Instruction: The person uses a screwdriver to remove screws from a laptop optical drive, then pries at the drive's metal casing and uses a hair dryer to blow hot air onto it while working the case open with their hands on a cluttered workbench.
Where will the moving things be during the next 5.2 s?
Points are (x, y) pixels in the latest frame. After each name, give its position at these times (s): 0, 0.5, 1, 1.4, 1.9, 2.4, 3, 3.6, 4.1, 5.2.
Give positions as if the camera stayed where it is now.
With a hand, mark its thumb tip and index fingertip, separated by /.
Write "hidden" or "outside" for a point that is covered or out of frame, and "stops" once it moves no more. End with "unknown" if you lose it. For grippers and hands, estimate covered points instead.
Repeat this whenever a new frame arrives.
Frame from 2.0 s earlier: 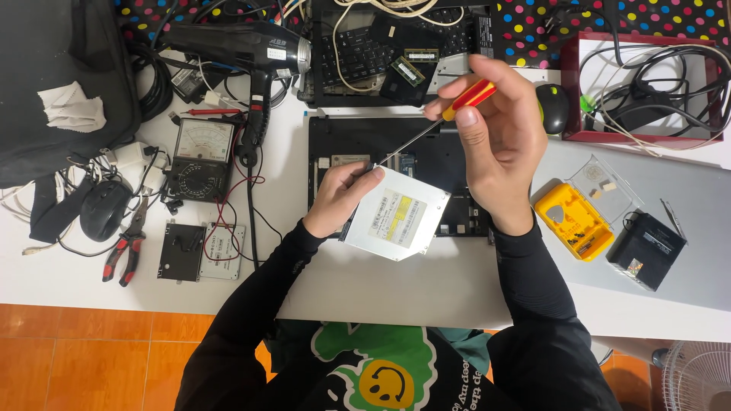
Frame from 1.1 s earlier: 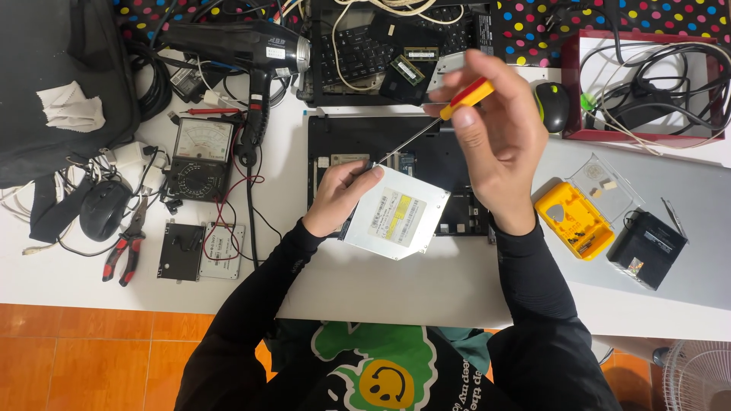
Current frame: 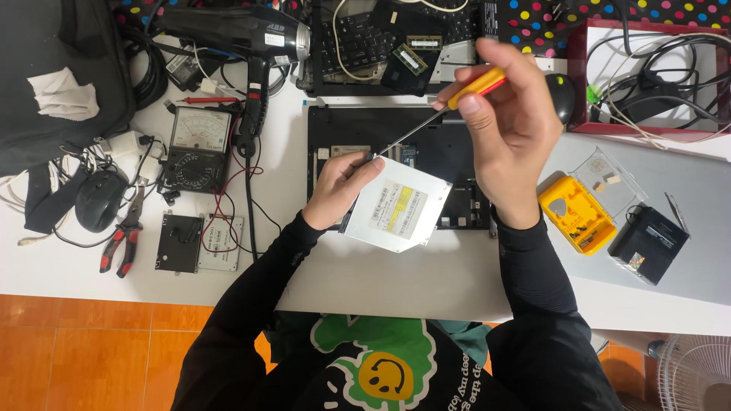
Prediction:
silver laptop optical drive: (396, 205) (396, 207) (389, 188) (377, 164) (388, 172) (391, 182) (394, 186) stops
red and yellow screwdriver: (449, 106) (448, 106) (416, 142) (442, 145) (423, 140) (403, 151) (407, 145) (412, 139) stops
left hand: (380, 165)/(383, 177) (379, 166)/(384, 177) (369, 153)/(368, 170) (356, 144)/(358, 146) (363, 143)/(366, 154) (369, 150)/(369, 153) (371, 151)/(369, 159) (371, 150)/(368, 160) (370, 156)/(368, 168) (368, 156)/(365, 170)
right hand: (461, 98)/(479, 49) (455, 91)/(482, 51) (417, 155)/(421, 148) (488, 156)/(490, 123) (455, 136)/(453, 126) (414, 148)/(416, 128) (415, 146)/(414, 125) (414, 143)/(426, 124) (430, 143)/(433, 109) (428, 143)/(434, 113)

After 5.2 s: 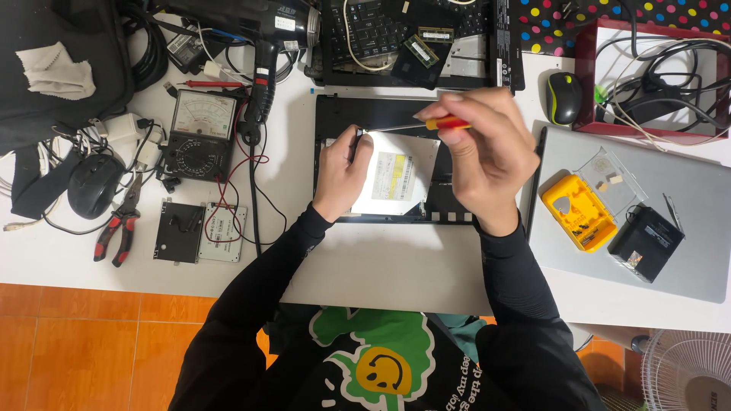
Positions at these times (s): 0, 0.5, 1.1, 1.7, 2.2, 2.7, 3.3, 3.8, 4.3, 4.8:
silver laptop optical drive: (392, 175) (391, 180) (391, 183) (390, 184) (392, 182) (391, 183) (388, 176) (381, 149) (395, 129) (401, 131)
red and yellow screwdriver: (427, 124) (418, 133) (415, 133) (419, 125) (428, 124) (430, 119) (430, 127) (472, 173) (479, 224) (468, 238)
left hand: (368, 139)/(363, 154) (370, 142)/(367, 152) (372, 145)/(370, 153) (372, 146)/(371, 152) (372, 148)/(370, 155) (371, 149)/(369, 158) (365, 146)/(361, 157) (359, 141)/(356, 134) (374, 156)/(368, 143) (376, 165)/(372, 146)
right hand: (439, 126)/(448, 94) (428, 130)/(421, 113) (411, 151)/(419, 124) (419, 129)/(428, 111) (438, 129)/(447, 90) (450, 123)/(450, 96) (455, 138)/(452, 106) (477, 190)/(508, 187) (479, 235)/(497, 227) (465, 245)/(486, 239)

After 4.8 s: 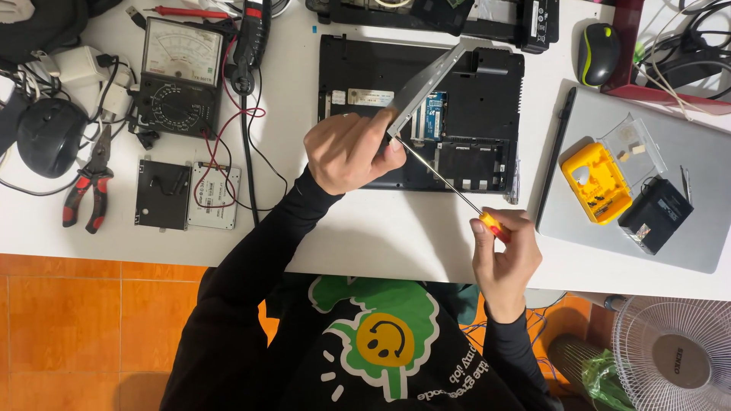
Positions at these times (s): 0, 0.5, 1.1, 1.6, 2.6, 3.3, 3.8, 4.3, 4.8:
silver laptop optical drive: (423, 90) (425, 96) (424, 96) (431, 104) (439, 109) (426, 107) (425, 117) stops
red and yellow screwdriver: (480, 213) (471, 218) (459, 221) (464, 226) (462, 234) (464, 238) stops
left hand: (390, 131)/(385, 106) (392, 139)/(387, 110) (392, 142)/(386, 112) (394, 142)/(392, 115) (402, 143)/(401, 117) (407, 155)/(407, 124) (407, 165)/(411, 140) (403, 153)/(414, 145) (404, 153)/(413, 148)
right hand: (477, 221)/(499, 215) (466, 222)/(484, 220) (463, 227)/(468, 227) (462, 229)/(475, 230) (463, 238)/(473, 241) (458, 248)/(466, 229) (472, 246)/(466, 237) (465, 245)/(472, 241) (456, 247)/(479, 247)

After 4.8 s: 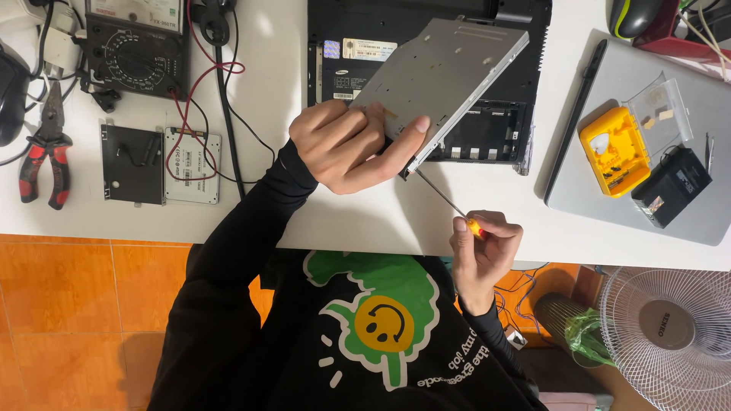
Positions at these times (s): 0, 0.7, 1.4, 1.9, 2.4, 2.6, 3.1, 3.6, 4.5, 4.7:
silver laptop optical drive: (439, 87) (452, 88) (463, 124) (451, 136) (442, 135) (440, 132) (437, 130) (435, 131) (402, 65) (396, 74)
red and yellow screwdriver: (466, 218) (474, 229) (570, 215) (619, 22) (609, 17) (607, 7) (561, 15) (561, 16) (569, 125) (549, 121)
left hand: (408, 125)/(421, 121) (419, 154)/(418, 110) (439, 112)/(433, 98) (434, 97)/(428, 107) (421, 91)/(426, 95) (417, 91)/(420, 99) (415, 86)/(416, 97) (414, 85)/(418, 90) outside/(386, 29) (384, 3)/(393, 33)
right hand: (457, 224)/(483, 224) (475, 233)/(479, 229) (577, 231)/(623, 230) (655, 9)/outside (675, 19)/outside (687, 26)/(682, 19) (671, 41)/(670, 8) (676, 33)/(657, 18) (398, 150)/outside (386, 162)/(437, 2)

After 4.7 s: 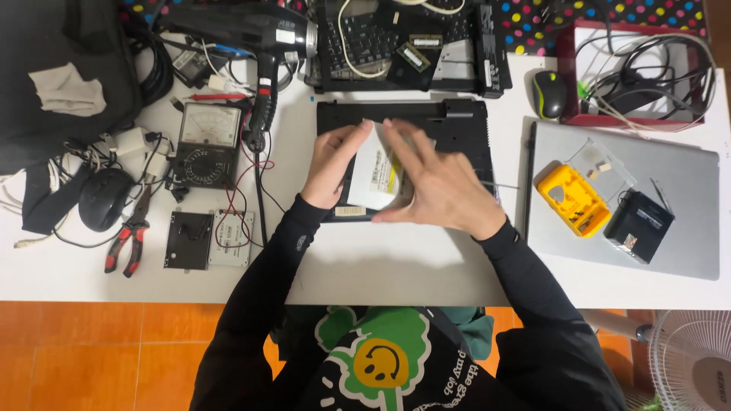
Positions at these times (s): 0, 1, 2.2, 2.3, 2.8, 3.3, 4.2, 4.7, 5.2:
silver laptop optical drive: (377, 167) (362, 152) (365, 125) (362, 136) (368, 146) (371, 147) (356, 138) (355, 141) (360, 146)
red and yellow screwdriver: (487, 184) (479, 180) (439, 154) (430, 161) (433, 170) (432, 168) (442, 157) (430, 170) (426, 172)
left hand: (364, 128)/(374, 143) (330, 125)/(382, 120) (401, 182)/(306, 105) (401, 183)/(316, 103) (398, 189)/(366, 110) (397, 191)/(364, 116) (381, 184)/(333, 112) (365, 168)/(319, 96) (372, 176)/(330, 100)
right hand: (377, 227)/(393, 123) (364, 210)/(372, 123) (409, 147)/(404, 136) (401, 152)/(397, 142) (403, 168)/(399, 164) (405, 171)/(401, 164) (401, 154)/(397, 141) (392, 178)/(384, 163) (391, 179)/(381, 159)

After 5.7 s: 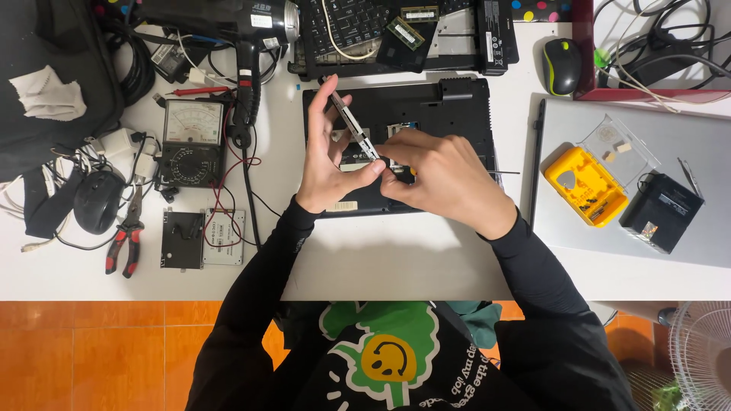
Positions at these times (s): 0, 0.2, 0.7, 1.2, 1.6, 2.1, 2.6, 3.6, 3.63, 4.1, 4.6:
silver laptop optical drive: (354, 123) (354, 125) (354, 128) (353, 127) (356, 125) (349, 131) (370, 123) (367, 138) (367, 138) (365, 138) (346, 137)
red and yellow screwdriver: (451, 171) (450, 174) (436, 163) (454, 161) (459, 163) (465, 167) (462, 170) (433, 166) (432, 168) (414, 186) (457, 153)
left hand: (379, 167)/(334, 84) (378, 167)/(334, 83) (324, 119)/(336, 87) (335, 128)/(344, 96) (379, 159)/(322, 91) (382, 159)/(313, 91) (382, 152)/(323, 87) (362, 147)/(341, 88) (366, 150)/(342, 90) (381, 170)/(345, 92) (336, 148)/(300, 73)
right hand: (390, 177)/(384, 153) (387, 177)/(385, 156) (387, 176)/(381, 139) (385, 167)/(379, 149) (391, 158)/(383, 140) (382, 164)/(376, 141) (381, 160)/(384, 141) (395, 175)/(378, 145) (396, 177)/(378, 142) (395, 178)/(375, 127) (406, 152)/(398, 123)

